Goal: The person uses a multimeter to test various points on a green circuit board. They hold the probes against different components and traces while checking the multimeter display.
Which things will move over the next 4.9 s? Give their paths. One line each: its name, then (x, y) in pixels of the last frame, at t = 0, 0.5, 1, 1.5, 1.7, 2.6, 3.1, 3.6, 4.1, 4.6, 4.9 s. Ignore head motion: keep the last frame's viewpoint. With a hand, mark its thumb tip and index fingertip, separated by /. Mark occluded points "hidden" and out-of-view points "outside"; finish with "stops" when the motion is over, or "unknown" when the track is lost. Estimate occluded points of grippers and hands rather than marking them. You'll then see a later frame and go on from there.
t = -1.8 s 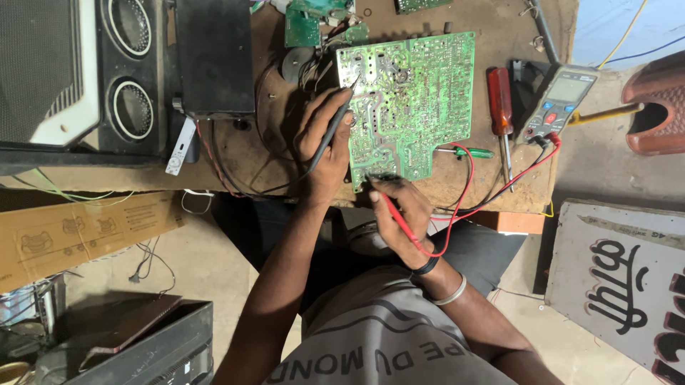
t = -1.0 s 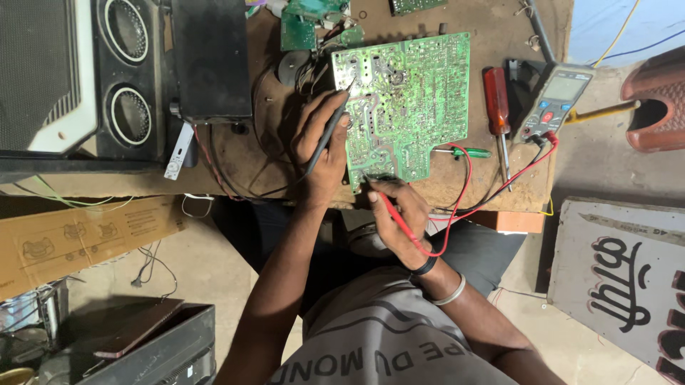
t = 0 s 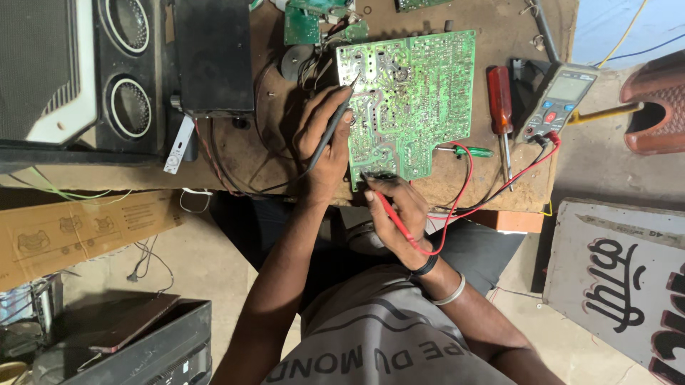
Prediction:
red multimeter probe: (394, 216) (399, 212) (401, 212) (417, 214) (421, 208) (375, 226) (375, 222) (380, 224) (413, 230) (399, 220) (399, 219)
right hand: (372, 189)/(376, 181) (370, 189)/(375, 180) (374, 187)/(380, 179) (395, 183)/(399, 176) (398, 182)/(403, 175) (351, 220)/(365, 185) (347, 219)/(367, 182) (351, 222)/(369, 185) (385, 199)/(381, 180) (373, 196)/(379, 191) (374, 195)/(379, 189)

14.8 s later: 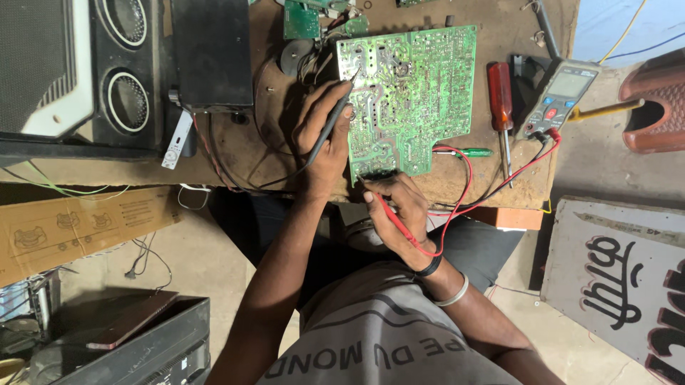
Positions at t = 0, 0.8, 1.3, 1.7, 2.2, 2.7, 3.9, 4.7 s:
red multimeter probe: (393, 218) (404, 221) (404, 221) (400, 221) (412, 217) (408, 213) (411, 216) (404, 219)

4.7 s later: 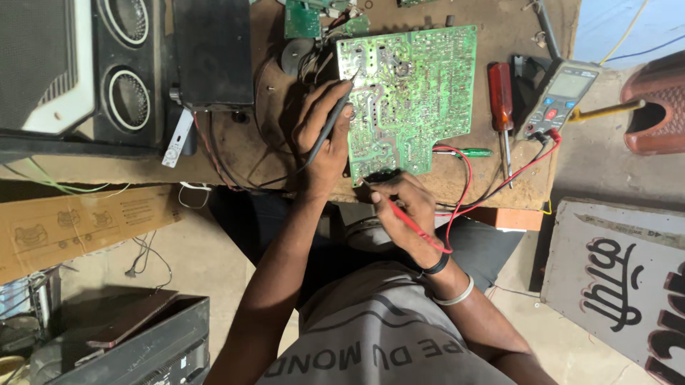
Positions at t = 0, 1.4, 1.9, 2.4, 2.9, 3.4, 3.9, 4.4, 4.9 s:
red multimeter probe: (405, 218) (406, 217) (400, 217) (432, 177) (425, 163) (424, 157) (418, 152) (424, 159) (426, 160)
right hand: (377, 191)/(379, 188) (373, 191)/(377, 187) (373, 193)/(377, 187) (409, 152)/(416, 140) (406, 132)/(412, 125) (408, 130)/(420, 122) (402, 130)/(413, 123) (405, 137)/(406, 130) (407, 138)/(407, 132)

